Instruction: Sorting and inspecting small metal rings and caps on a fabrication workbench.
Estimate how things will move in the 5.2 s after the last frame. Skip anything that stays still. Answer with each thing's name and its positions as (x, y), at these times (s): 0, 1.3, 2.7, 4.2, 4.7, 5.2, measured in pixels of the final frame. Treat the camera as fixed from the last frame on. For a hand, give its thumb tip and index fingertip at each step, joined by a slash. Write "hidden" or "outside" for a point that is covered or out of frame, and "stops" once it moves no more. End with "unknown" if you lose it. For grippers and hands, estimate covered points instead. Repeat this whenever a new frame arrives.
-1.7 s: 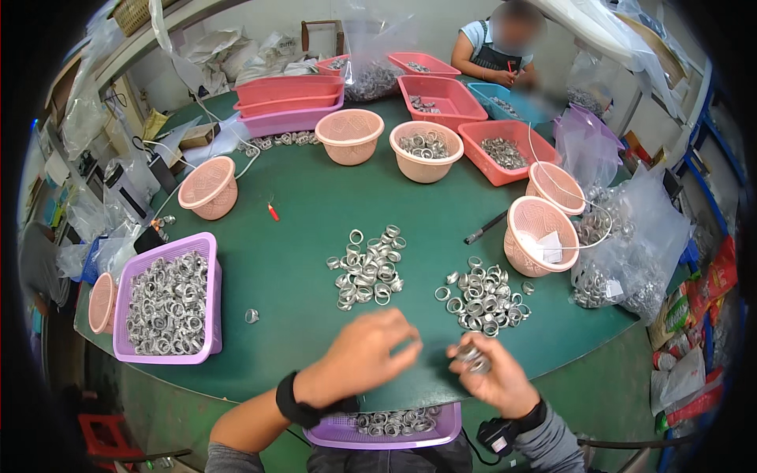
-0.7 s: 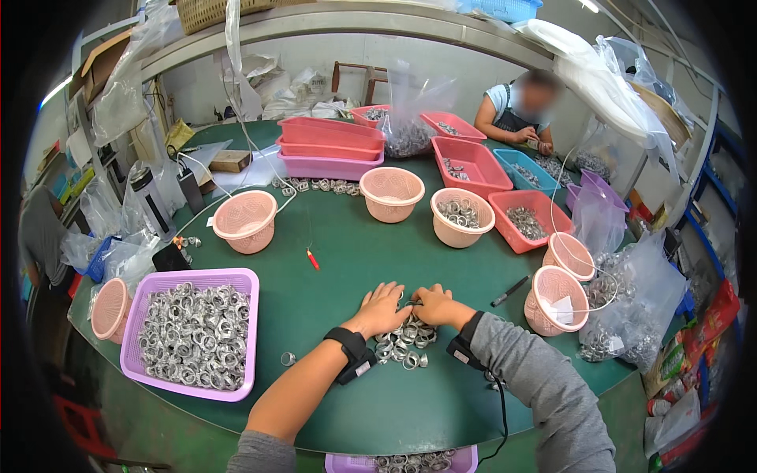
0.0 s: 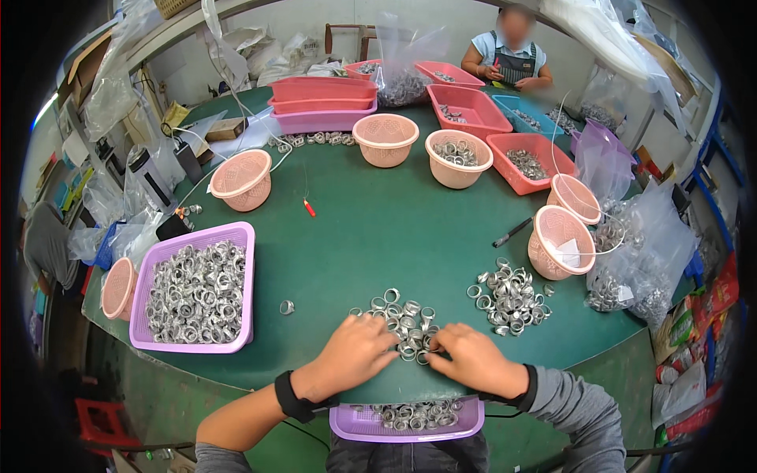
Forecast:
silver ring: hidden (430, 396) (409, 386) hidden hidden hidden
silver ring: hidden (443, 394) (456, 372) hidden hidden hidden
left hand: (395, 354)/(395, 340) (424, 400)/(432, 385) (427, 399)/(431, 375) (420, 404)/(418, 399) (472, 405)/(477, 352) (409, 380)/(406, 369)
right hand: (432, 358)/(437, 344) (448, 393)/(446, 379) (456, 384)/(444, 363) (497, 140)/(498, 153) (461, 382)/(443, 383) (513, 299)/(514, 290)

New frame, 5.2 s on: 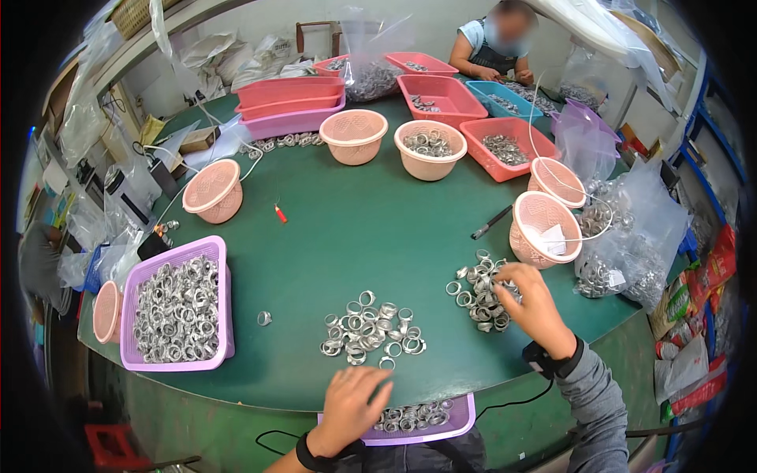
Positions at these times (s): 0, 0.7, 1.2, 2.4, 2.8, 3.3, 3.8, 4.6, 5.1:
silver ring: (387, 363) (402, 384) (412, 394) hidden hidden hidden hidden hidden hidden
silver ring: hidden (426, 384) (427, 394) (430, 350) (498, 257) hidden hidden hidden hidden
silver ring: hidden hidden (394, 350) (394, 350) (394, 350) (398, 363) (422, 380) (437, 399) hidden
silver ring: hidden hidden hidden hidden hidden (414, 342) (437, 378) (465, 415) hidden
left hand: (391, 385)/(387, 374) (395, 381)/(398, 375) (411, 393)/(410, 379) (411, 394)/(404, 377) (381, 385)/(377, 371) (404, 380)/(394, 364) (422, 394)/(418, 364) (440, 413)/(439, 383) (402, 345)/(394, 346)
right hand: (496, 294)/(498, 285) (431, 382)/(426, 368) (429, 391)/(427, 384) (437, 336)/(434, 342) (482, 215)/(473, 220) (419, 358)/(419, 347) (438, 394)/(431, 363) (453, 380)/(428, 395) (423, 345)/(437, 341)

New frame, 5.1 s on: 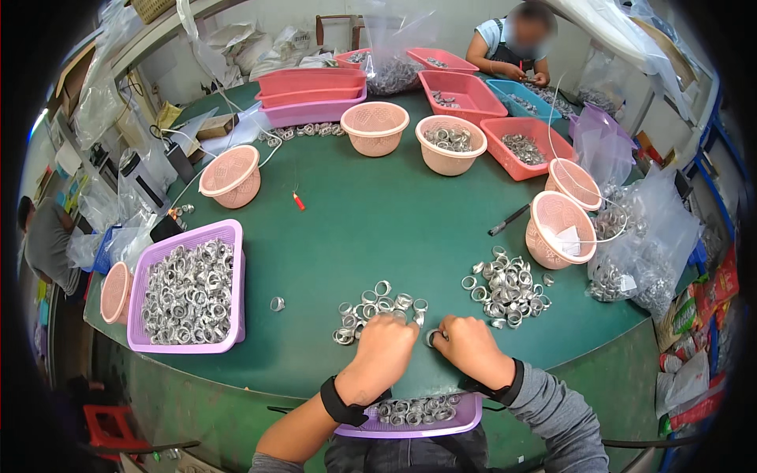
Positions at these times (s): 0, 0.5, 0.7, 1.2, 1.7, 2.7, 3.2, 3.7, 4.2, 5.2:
silver ring: (434, 338) (443, 386) (448, 390) (449, 393) (466, 387) (491, 199) hidden hidden hidden hidden
silver ring: hidden (432, 390) (432, 392) (436, 394) (430, 396) (417, 393) (453, 377) hidden hidden hidden
silver ring: hidden hidden hidden hidden hidden hidden hidden hidden (429, 360) (420, 376)
silver ring: hidden hidden hidden hidden hidden hidden hidden (491, 368) (494, 361) (433, 374)
left hand: (413, 336)/(405, 336) (434, 406)/(435, 395) (433, 406)/(435, 392) (439, 406)/(440, 392) (436, 409)/(432, 398) (422, 402)/(410, 387) (459, 393)/(454, 384) (415, 318)/(400, 317) (428, 377)/(423, 368) (424, 390)/(420, 382)
right hand: (434, 337)/(447, 334) (446, 383)/(445, 373) (451, 388)/(450, 377) (451, 390)/(453, 381) (466, 386)/(468, 377) (469, 204)/(470, 209) (459, 388)/(446, 374) (498, 366)/(489, 374) (492, 356)/(482, 352) (436, 388)/(438, 378)

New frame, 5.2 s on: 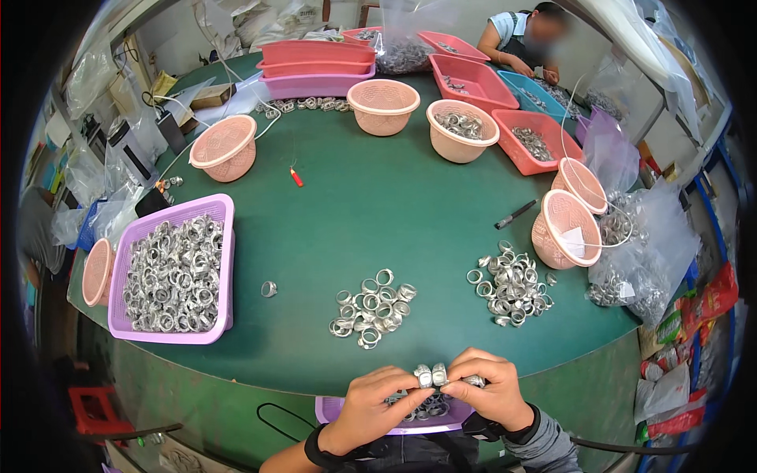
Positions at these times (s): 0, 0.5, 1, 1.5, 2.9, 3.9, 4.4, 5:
silver ring: (423, 376) (493, 369) hidden hidden hidden hidden hidden hidden
silver ring: (439, 375) (495, 387) hidden hidden hidden hidden hidden hidden
silver ring: hidden hidden hidden hidden (451, 373) (410, 384) (405, 369) (466, 382)
silver ring: hidden hidden hidden hidden hidden (406, 292) (426, 341) hidden
left hand: (427, 391)/(424, 382) (493, 393)/(494, 380) (391, 347)/(390, 337) (405, 322)/(398, 324) (445, 391)/(448, 379) (407, 397)/(404, 389) (405, 384)/(401, 376) (459, 401)/(461, 386)
right hand: (441, 389)/(443, 379) (502, 351)/(489, 353) (497, 292)/(500, 279) (421, 298)/(424, 293) (464, 390)/(469, 360) (416, 286)/(423, 272) (432, 342)/(428, 344) (481, 355)/(463, 362)

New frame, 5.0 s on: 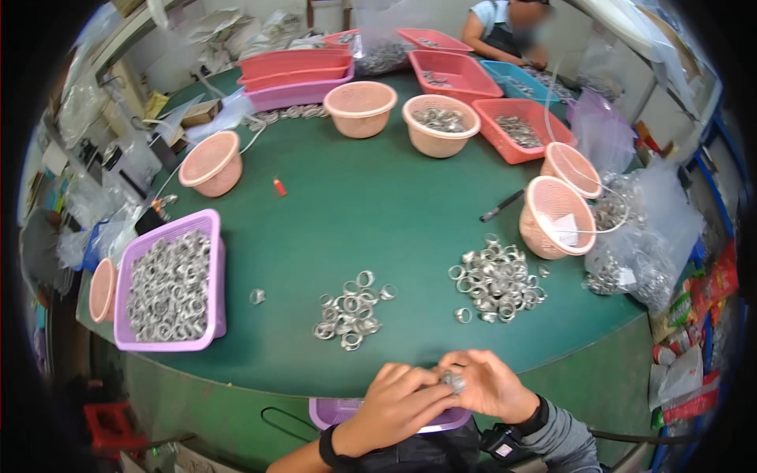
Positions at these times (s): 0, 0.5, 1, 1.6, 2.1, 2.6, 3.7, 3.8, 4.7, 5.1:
silver ring: hidden (377, 323) (388, 366) hidden hidden hidden hidden hidden hidden hidden
silver ring: (387, 292) (394, 294) (390, 365) (457, 381) hidden hidden hidden hidden hidden hidden
silver ring: hidden hidden hidden hidden (373, 322) (414, 354) (454, 374) (448, 342) hidden hidden
silver ring: hidden hidden hidden hidden (358, 341) (358, 349) (358, 349) (358, 349) (411, 392) (413, 390)
left hand: (445, 402)/(446, 387) (381, 338)/(377, 326) (376, 368)/(395, 371) (420, 390)/(416, 379) (364, 351)/(360, 349) (384, 379)/(380, 371) (380, 377)/(366, 371) (367, 369)/(351, 365) (403, 389)/(405, 383) (404, 390)/(405, 383)
right hand: (468, 354)/(449, 362) (399, 301)/(408, 297) (406, 379)/(405, 356) (457, 357)/(447, 371) (377, 328)/(383, 321) (419, 351)/(413, 361) (437, 355)/(437, 361) (424, 354)/(430, 358) (424, 388)/(418, 386) (430, 382)/(425, 379)

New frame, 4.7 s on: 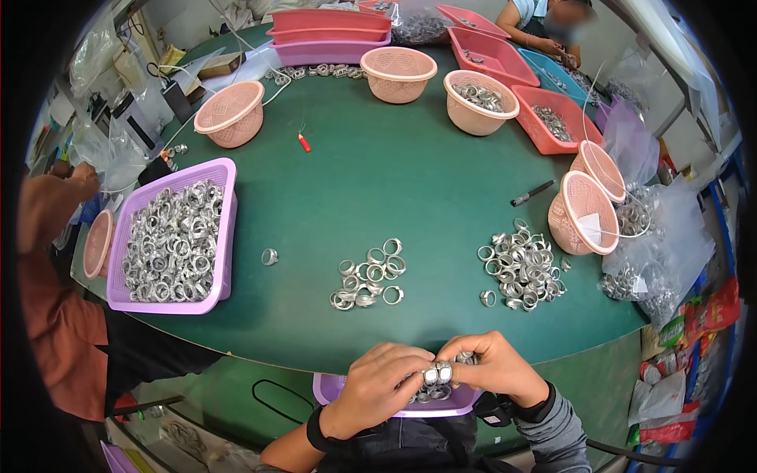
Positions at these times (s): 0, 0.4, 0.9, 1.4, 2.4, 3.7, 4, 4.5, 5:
silver ring: (431, 375) (433, 372) (398, 327) hidden hidden hidden hidden hidden hidden
silver ring: (445, 372) (447, 368) (500, 367) (513, 372) hidden hidden hidden hidden hidden
silver ring: hidden hidden hidden hidden (373, 318) (435, 382) (444, 382) hidden hidden
silver ring: (393, 296) (393, 296) (393, 296) (393, 296) (395, 296) (454, 382) hidden hidden hidden
silver ring: hidden hidden hidden hidden hidden hidden hidden (353, 297) (423, 360)
silver ring: hidden hidden hidden hidden hidden hidden hidden (404, 280) (438, 358)
left hand: (420, 370)/(425, 364) (421, 372)/(425, 365) (383, 316)/(406, 300) (434, 118)/(436, 96) (371, 333)/(367, 328) (433, 397)/(432, 368) (445, 403)/(447, 373) (361, 314)/(351, 305) (422, 380)/(418, 367)
right hand: (441, 371)/(435, 368) (448, 365)/(442, 361) (493, 363)/(487, 361) (514, 369)/(510, 354) (401, 294)/(417, 294) (455, 382)/(456, 365) (460, 346)/(435, 364) (413, 291)/(420, 282) (440, 369)/(433, 337)

